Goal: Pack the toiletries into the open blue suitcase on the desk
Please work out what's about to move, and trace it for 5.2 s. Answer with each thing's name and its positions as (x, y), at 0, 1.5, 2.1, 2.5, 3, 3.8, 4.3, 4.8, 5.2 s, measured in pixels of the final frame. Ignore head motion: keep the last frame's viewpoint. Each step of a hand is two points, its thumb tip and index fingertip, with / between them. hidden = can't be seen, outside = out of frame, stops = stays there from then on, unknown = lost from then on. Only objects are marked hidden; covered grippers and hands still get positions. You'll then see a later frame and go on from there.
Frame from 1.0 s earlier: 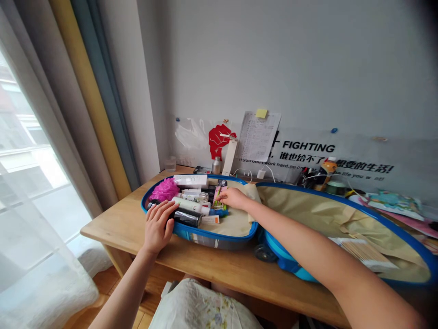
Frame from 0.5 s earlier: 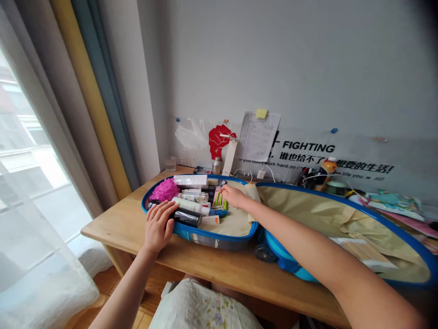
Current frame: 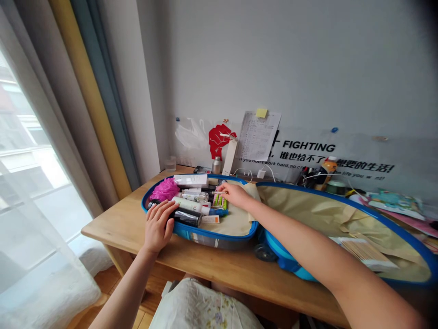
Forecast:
green and pink toothbrush pack: (220, 198) (220, 195) (212, 207) stops
clear box of cotton swabs: (361, 252) (361, 252) (361, 252) (360, 250) (297, 191) (219, 193) stops
white and blue carton: hidden hidden (351, 255) (351, 255) (351, 255) (351, 255) (351, 255) (344, 248) (341, 233)
right hand: (223, 194)/(218, 192) (223, 202)/(219, 204) (291, 183)/(289, 184) (344, 249)/(350, 246) (294, 202)/(295, 181) (218, 199)/(214, 185) (299, 206)/(299, 201) (330, 243)/(336, 236) (333, 230)/(335, 216)

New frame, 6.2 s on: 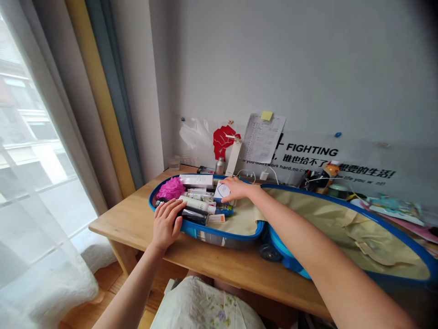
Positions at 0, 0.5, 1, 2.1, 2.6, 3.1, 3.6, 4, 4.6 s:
open blue suitcase: (277, 225) (277, 225) (277, 225) (273, 226) (242, 220) (220, 215) stops
white and blue carton: (222, 191) (222, 191) (199, 191) stops
long black box: (194, 216) (194, 216) (194, 216) (194, 216) (194, 216) (194, 216) (194, 216) (152, 198) hidden
left hand: (180, 215)/(185, 203) (180, 215)/(185, 203) (180, 215)/(185, 204) (218, 233)/(222, 221) (181, 213)/(189, 207) (161, 202)/(168, 196) (147, 194)/(154, 188) (153, 199)/(147, 191) unknown
right hand: (222, 202)/(219, 182) (219, 205)/(216, 180) (285, 210)/(276, 209) (276, 238)/(266, 228) (235, 232)/(233, 225) (205, 227)/(207, 220) (344, 238)/(317, 228) (353, 255)/(330, 230) (351, 255)/(331, 232)

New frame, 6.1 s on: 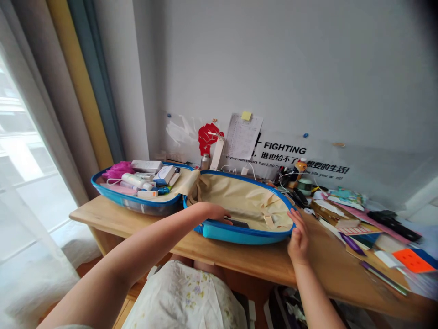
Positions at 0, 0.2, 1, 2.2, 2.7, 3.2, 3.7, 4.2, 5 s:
white and blue carton: (165, 174) (165, 174) (165, 174) (248, 186) (271, 208) (269, 217) (268, 225) (262, 225) (262, 225)
left hand: (230, 226)/(231, 219) (230, 227)/(231, 219) (209, 177)/(212, 175) (241, 190)/(238, 176) (266, 223)/(259, 200) unknown
right hand: (296, 229)/(286, 214) (293, 232)/(283, 215) (289, 234)/(280, 218) (289, 233)/(281, 218) (289, 233)/(279, 220) stops

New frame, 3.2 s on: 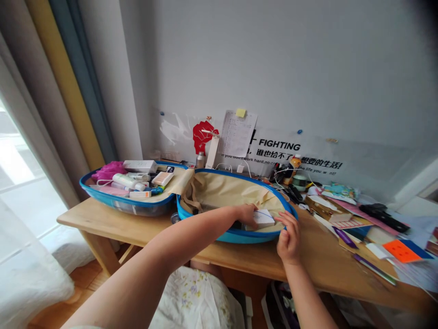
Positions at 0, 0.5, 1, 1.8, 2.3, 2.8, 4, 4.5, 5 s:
white and blue carton: (264, 213) (263, 222) (257, 222) stops
long white box: (139, 165) (139, 165) (139, 165) (146, 165) (160, 147) (231, 192) (221, 210) (220, 212) hidden

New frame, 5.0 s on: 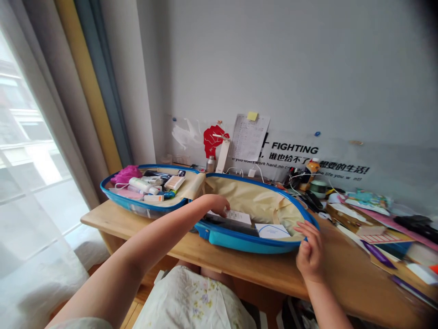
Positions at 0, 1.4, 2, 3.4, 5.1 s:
white cylindrical bottle: (143, 186) (143, 186) (143, 186) (144, 186) (224, 204)

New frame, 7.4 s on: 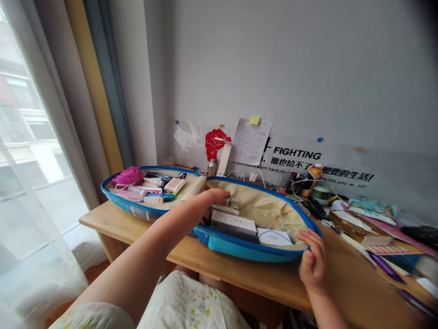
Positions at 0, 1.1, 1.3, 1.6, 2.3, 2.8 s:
clear box of cotton swabs: (174, 186) (174, 186) (174, 186) (174, 186) (199, 168) (282, 233)

